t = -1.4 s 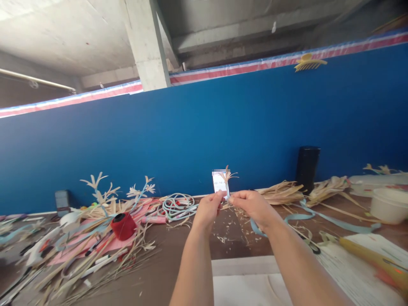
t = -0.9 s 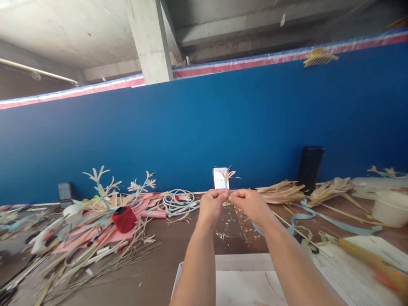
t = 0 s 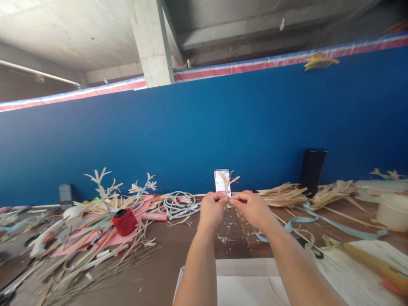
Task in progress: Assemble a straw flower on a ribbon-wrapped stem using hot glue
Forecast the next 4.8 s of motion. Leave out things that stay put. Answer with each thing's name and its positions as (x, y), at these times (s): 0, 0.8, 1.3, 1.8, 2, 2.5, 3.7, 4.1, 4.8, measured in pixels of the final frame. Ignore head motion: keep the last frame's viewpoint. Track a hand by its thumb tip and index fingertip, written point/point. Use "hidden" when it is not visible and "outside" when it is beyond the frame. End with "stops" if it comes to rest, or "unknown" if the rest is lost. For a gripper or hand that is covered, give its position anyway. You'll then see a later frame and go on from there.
right hand: (232, 199)/(231, 205) (231, 200)/(230, 206) (229, 201)/(230, 207) (231, 202)/(232, 210) (232, 204)/(231, 210) (230, 206)/(226, 204) (231, 208)/(228, 211) (230, 205)/(227, 208) (229, 201)/(227, 203)

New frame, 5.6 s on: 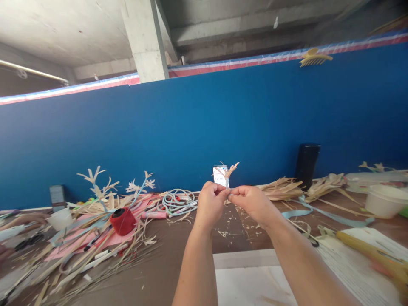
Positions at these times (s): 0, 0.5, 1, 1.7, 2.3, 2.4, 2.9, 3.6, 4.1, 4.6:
straw flower on a stem: (228, 178) (229, 176) (231, 176) (222, 174) (222, 174) (222, 174) (228, 171) stops
light blue ribbon: (292, 214) (297, 213) (298, 212) (295, 216) (295, 218) (295, 218) (300, 215) (297, 215) stops
left hand: (228, 189)/(228, 193) (230, 187)/(232, 190) (232, 190)/(233, 190) (229, 186)/(226, 188) (227, 186)/(225, 188) (228, 186)/(225, 188) (229, 184)/(233, 183) (229, 183)/(230, 185) (230, 182)/(229, 186) (230, 183)/(227, 188)
right hand: (229, 195)/(230, 201) (233, 195)/(232, 202) (232, 195)/(232, 201) (233, 193)/(230, 196) (232, 192)/(231, 200) (232, 192)/(233, 201) (235, 189)/(233, 197) (233, 188)/(234, 196) (232, 190)/(233, 197) (233, 192)/(231, 198)

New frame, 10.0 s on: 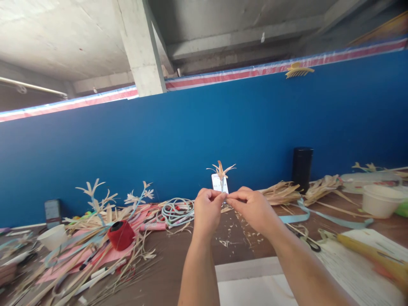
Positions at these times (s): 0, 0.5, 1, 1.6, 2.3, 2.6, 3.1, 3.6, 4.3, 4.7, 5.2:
straw flower on a stem: (222, 179) (222, 179) (219, 180) (219, 181) (226, 178) (226, 179) (224, 178) (222, 178) (219, 180) (227, 175) (230, 173)
light blue ribbon: (291, 219) (293, 220) (291, 218) (291, 219) (297, 220) (297, 220) (292, 221) (293, 219) (297, 223) (297, 224) (299, 221)
left hand: (224, 193)/(224, 197) (225, 193)/(224, 198) (227, 194)/(223, 200) (228, 194)/(223, 199) (218, 188)/(226, 193) (226, 194)/(232, 194) (225, 193)/(226, 196) (225, 194)/(223, 197) (228, 194)/(224, 199) (221, 187)/(222, 187) (231, 191)/(232, 189)
right hand: (230, 198)/(226, 202) (229, 199)/(229, 204) (230, 200)/(228, 205) (229, 202)/(228, 207) (230, 199)/(229, 203) (231, 200)/(231, 206) (229, 199)/(230, 204) (227, 197)/(227, 205) (229, 199)/(230, 207) (234, 192)/(230, 196) (236, 191)/(230, 193)

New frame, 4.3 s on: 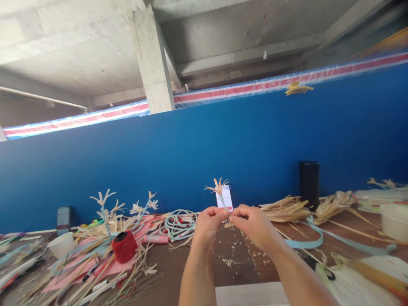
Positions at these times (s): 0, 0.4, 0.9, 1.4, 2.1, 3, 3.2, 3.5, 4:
straw flower on a stem: (221, 195) (229, 189) stops
left hand: (230, 209)/(226, 215) (223, 202)/(224, 201) (233, 207)/(234, 204) (237, 212)/(236, 213) (236, 212)/(234, 215) (237, 212)/(239, 215) (235, 210)/(238, 214) (234, 211)/(236, 214) (232, 210)/(235, 211)
right hand: (230, 215)/(231, 223) (236, 207)/(232, 212) (237, 206)/(233, 208) (236, 208)/(232, 213) (236, 209)/(231, 209) (238, 210)/(233, 211) (237, 209)/(232, 212) (237, 208)/(232, 207) (244, 202)/(239, 195)

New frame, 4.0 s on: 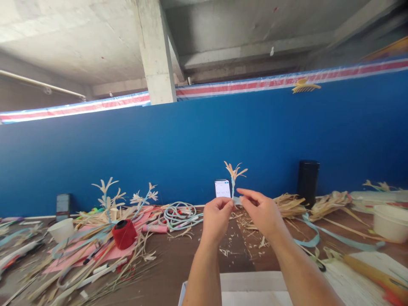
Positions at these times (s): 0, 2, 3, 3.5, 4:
straw flower on a stem: (233, 183) (229, 205) (233, 208) stops
light blue ribbon: (303, 243) (257, 231) (296, 234) stops
yellow hot glue gun: (379, 280) (310, 234) (269, 236) stops
left hand: (233, 203)/(236, 204) (233, 226)/(237, 231) (235, 229)/(240, 233) stops
right hand: (245, 196)/(241, 189) (295, 250)/(288, 242) (260, 248)/(265, 255) stops

